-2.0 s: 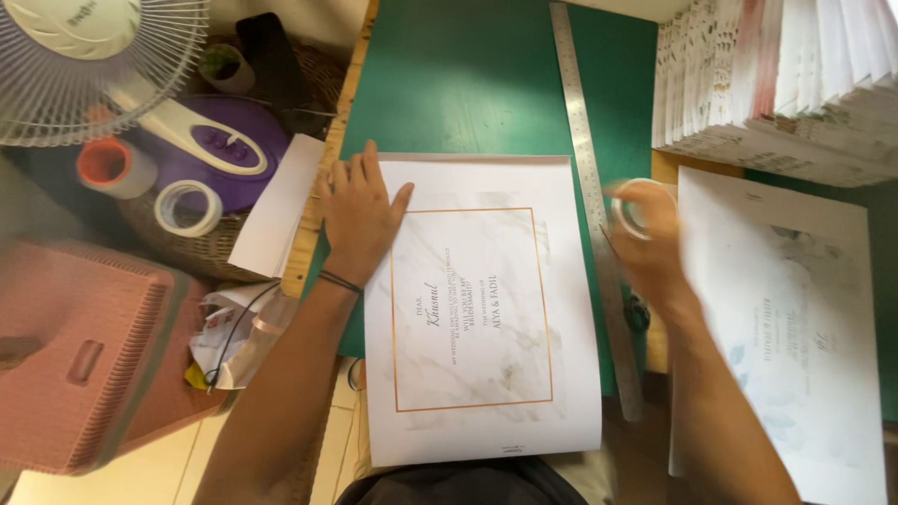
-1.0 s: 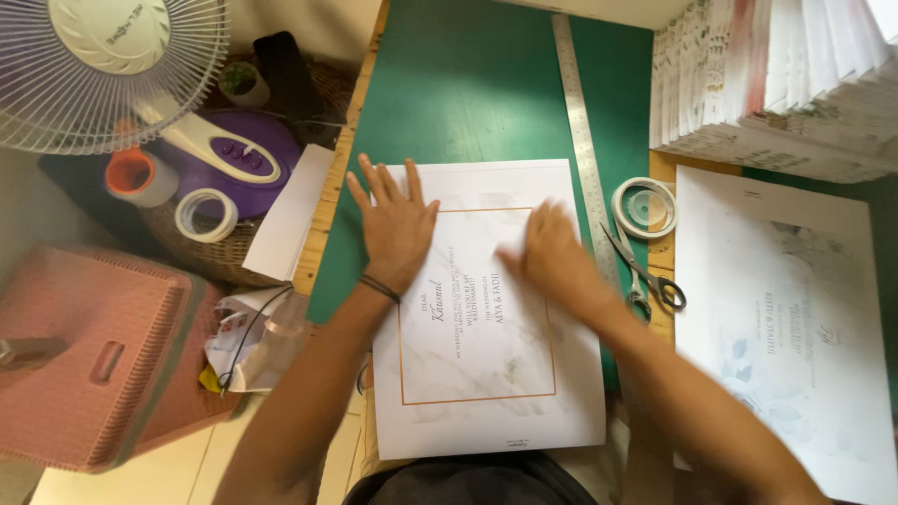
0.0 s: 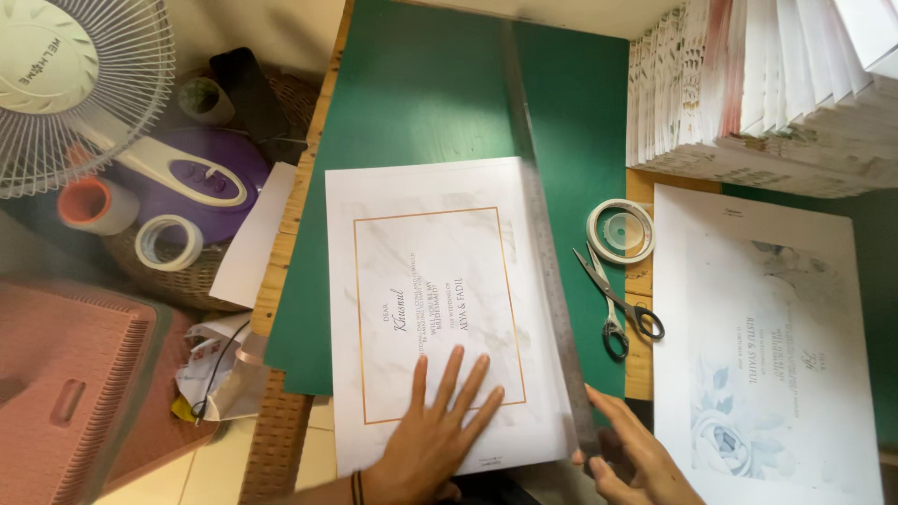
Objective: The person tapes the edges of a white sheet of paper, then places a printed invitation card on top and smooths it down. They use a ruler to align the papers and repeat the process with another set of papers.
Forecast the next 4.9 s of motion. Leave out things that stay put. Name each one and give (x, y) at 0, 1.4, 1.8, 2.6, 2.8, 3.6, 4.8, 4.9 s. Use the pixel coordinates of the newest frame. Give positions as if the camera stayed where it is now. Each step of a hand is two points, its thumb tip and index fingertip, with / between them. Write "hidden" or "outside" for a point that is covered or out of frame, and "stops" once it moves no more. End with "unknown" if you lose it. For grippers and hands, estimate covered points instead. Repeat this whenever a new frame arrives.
gold-bordered invitation sheet: (441, 317) (432, 241) (430, 238) (430, 238) (438, 244) (439, 253) (416, 247) (411, 243)
long steel ruler: (546, 252) (462, 235) (463, 245) (459, 244) (465, 242) (475, 247) (468, 232) (464, 224)
left hand: (455, 499)/(496, 389) (454, 158)/(433, 108) (454, 152)/(431, 103) (460, 250)/(442, 152) (465, 251)/(445, 147) (469, 246)/(449, 147) (409, 172)/(385, 129) (464, 226)/(438, 154)
right hand: (592, 461)/(585, 389) (480, 397)/(499, 342) (478, 393)/(496, 336) (526, 367)/(550, 323) (623, 356)/(598, 317) (541, 197)/(493, 185) (492, 399)/(500, 338) (481, 394)/(491, 332)

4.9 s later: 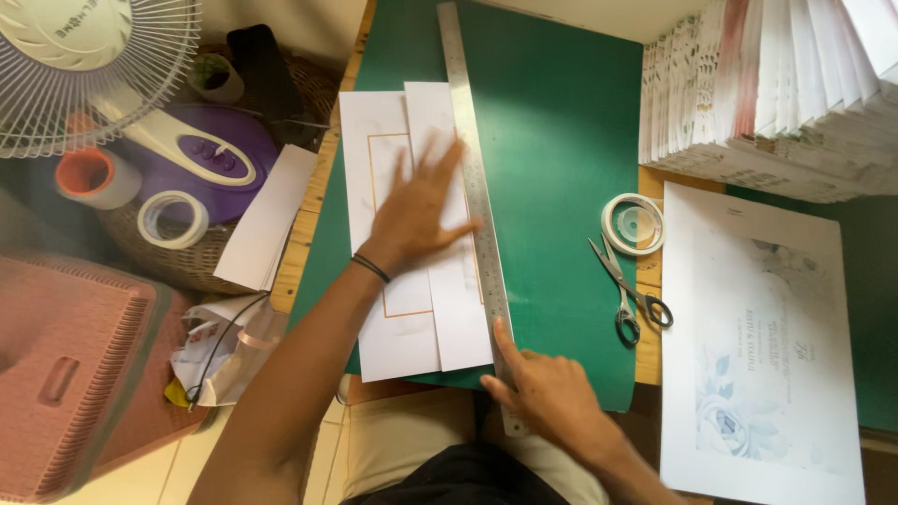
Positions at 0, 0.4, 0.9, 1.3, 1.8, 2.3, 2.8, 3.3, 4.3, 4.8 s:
gold-bordered invitation sheet: (421, 236) (428, 232) (425, 234) (425, 227) (414, 228) (441, 277) (486, 307) (426, 282) (430, 262) (428, 254)
long steel ruler: (480, 217) (479, 237) (475, 242) (478, 235) (495, 228) (529, 243) (488, 79) (510, 228) (468, 237) (465, 229)
small clear plastic lid: (634, 226) (646, 215) (479, 92) (493, 181) (593, 285) stops
left hand: (481, 219)/(459, 149) (490, 260)/(477, 186) (484, 269)/(467, 180) (486, 274)/(456, 172) (513, 260)/(510, 172) (559, 424)/(584, 375) (439, 139)/(410, 109) (442, 174)/(421, 119) (462, 166)/(441, 106) (465, 164)/(434, 102)
right hand: (489, 383)/(500, 324) (636, 227)/(637, 211) (483, 105)/(472, 109) (494, 189)/(504, 194) (548, 373)/(545, 357) (631, 352)/(599, 321) (574, 374)/(549, 333) (563, 405)/(549, 339) (493, 393)/(504, 352) (491, 393)/(515, 338)

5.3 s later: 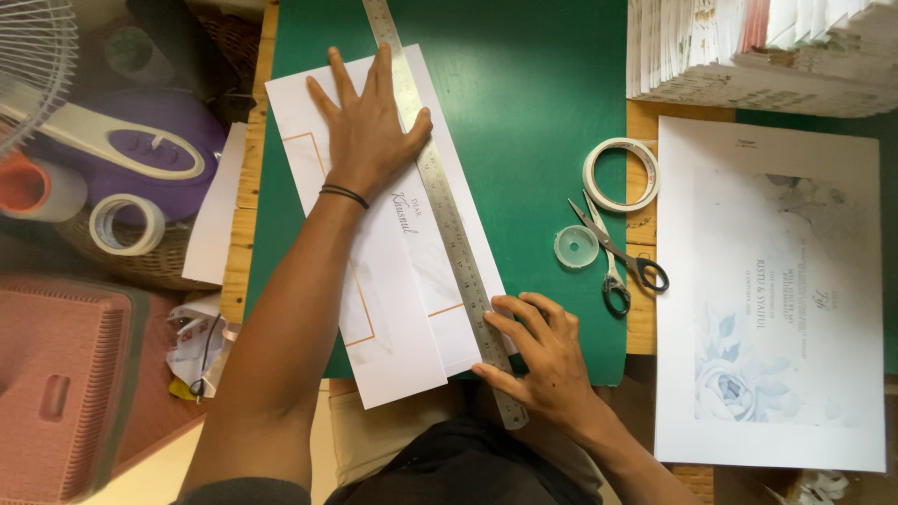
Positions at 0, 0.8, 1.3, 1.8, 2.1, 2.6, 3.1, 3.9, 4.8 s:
gold-bordered invitation sheet: (390, 227) (397, 221) (388, 218) (386, 219) (382, 226) (394, 229) (379, 233) (375, 210) (361, 251)
long steel ruler: (438, 194) (450, 199) (441, 192) (446, 195) (439, 201) (489, 190) (446, 197) (442, 202) (458, 217)
small clear plastic lid: (577, 247) (577, 247) (577, 247) (577, 247) (577, 247) (577, 247) (577, 247) (437, 52) (601, 291)
left hand: (423, 119)/(376, 46) (459, 232)/(436, 90) (455, 232)/(425, 92) (455, 232)/(414, 95) (458, 233)/(415, 101) (469, 219)/(451, 122) (472, 236)/(435, 114) (470, 263)/(423, 141) (485, 262)/(440, 144)
right hand: (476, 367)/(492, 315) (494, 425)/(504, 338) (512, 187)/(470, 184) (483, 156)/(459, 140) (489, 443)/(512, 357) (573, 381)/(567, 318) (512, 397)/(500, 330) (436, 67)/(430, 74) (548, 385)/(549, 351)

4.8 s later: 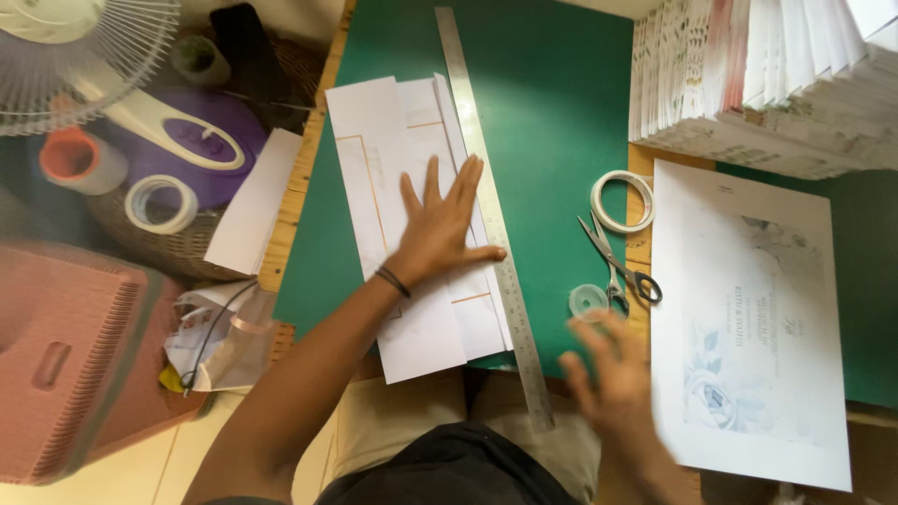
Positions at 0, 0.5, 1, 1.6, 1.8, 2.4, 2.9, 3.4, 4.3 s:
gold-bordered invitation sheet: (418, 227) (493, 317) (810, 369) outside stops
long steel ruler: (491, 217) (548, 221) stops
white sheets with blue floral print on one side: (747, 320) (747, 320) (747, 320) (747, 320) (747, 320) (747, 320) (747, 320) (778, 321) (650, 306)
left hand: (504, 266)/(476, 163) (483, 399)/(496, 323) (490, 353)/(482, 290) (472, 320)/(457, 260) (464, 312)/(449, 253) (461, 304)/(447, 251) (463, 305)/(452, 253) (459, 303)/(445, 250) (448, 330)/(452, 302)
right hand: (557, 373)/(560, 340) (544, 420)/(516, 392) (768, 486)/(733, 491) (689, 469)/(668, 426) (696, 472)/(671, 425) (690, 477)/(663, 421) (691, 476)/(659, 423) (684, 449)/(695, 428) (496, 453)/(447, 458)

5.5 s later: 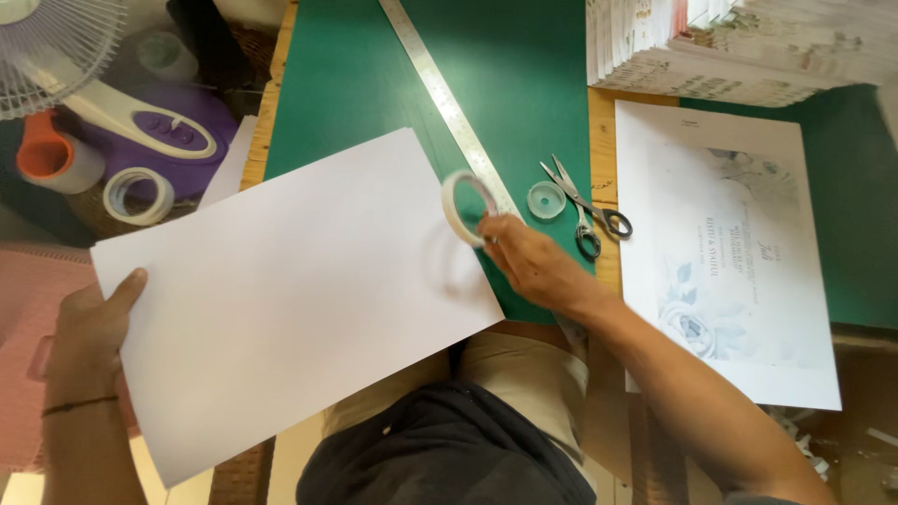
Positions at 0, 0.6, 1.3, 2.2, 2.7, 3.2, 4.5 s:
thin white tape roll: (469, 208) (539, 285) (522, 338) (534, 349) (530, 343) (520, 338) (521, 309)
white sheets with blue floral print on one side: (295, 295) (304, 272) (330, 269) (337, 257) (337, 257) (337, 257) (307, 272)
left hand: (142, 274)/(141, 276) (136, 230)/(129, 237) (438, 126)/(434, 101) (428, 111)/(424, 87) (431, 109)/(406, 75) (431, 121)/(426, 96) (501, 286)/(493, 298)
right hand: (491, 245)/(489, 229) (535, 335)/(524, 315) (510, 365)/(518, 313) (525, 328)/(512, 318) (524, 327)/(512, 316) (508, 336)/(501, 311) (591, 234)/(602, 205)

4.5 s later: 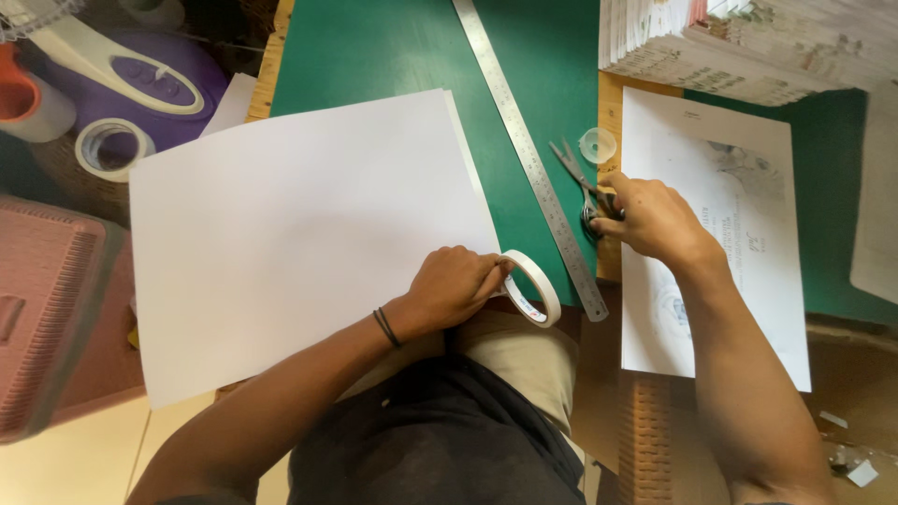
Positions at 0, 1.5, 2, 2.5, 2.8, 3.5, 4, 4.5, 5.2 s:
thin white tape roll: (529, 288) (537, 295) (550, 286) (500, 291) (502, 292) (504, 323) (494, 331) (493, 327) (489, 308)
left hand: (507, 268)/(496, 280) (517, 291)/(498, 262) (464, 285)/(458, 211) (465, 305)/(471, 229) (469, 317)/(469, 232) (419, 100)/(412, 83) (408, 82)/(401, 66) (409, 82)/(389, 58) (416, 111)/(413, 81)
right hand: (597, 223)/(610, 196) (545, 320)/(535, 342) (542, 331)/(533, 316) (485, 335)/(486, 321) (491, 336)/(491, 320) (506, 336)/(514, 303) (502, 311)/(497, 297) (504, 303)/(499, 292) (491, 318)/(484, 295)

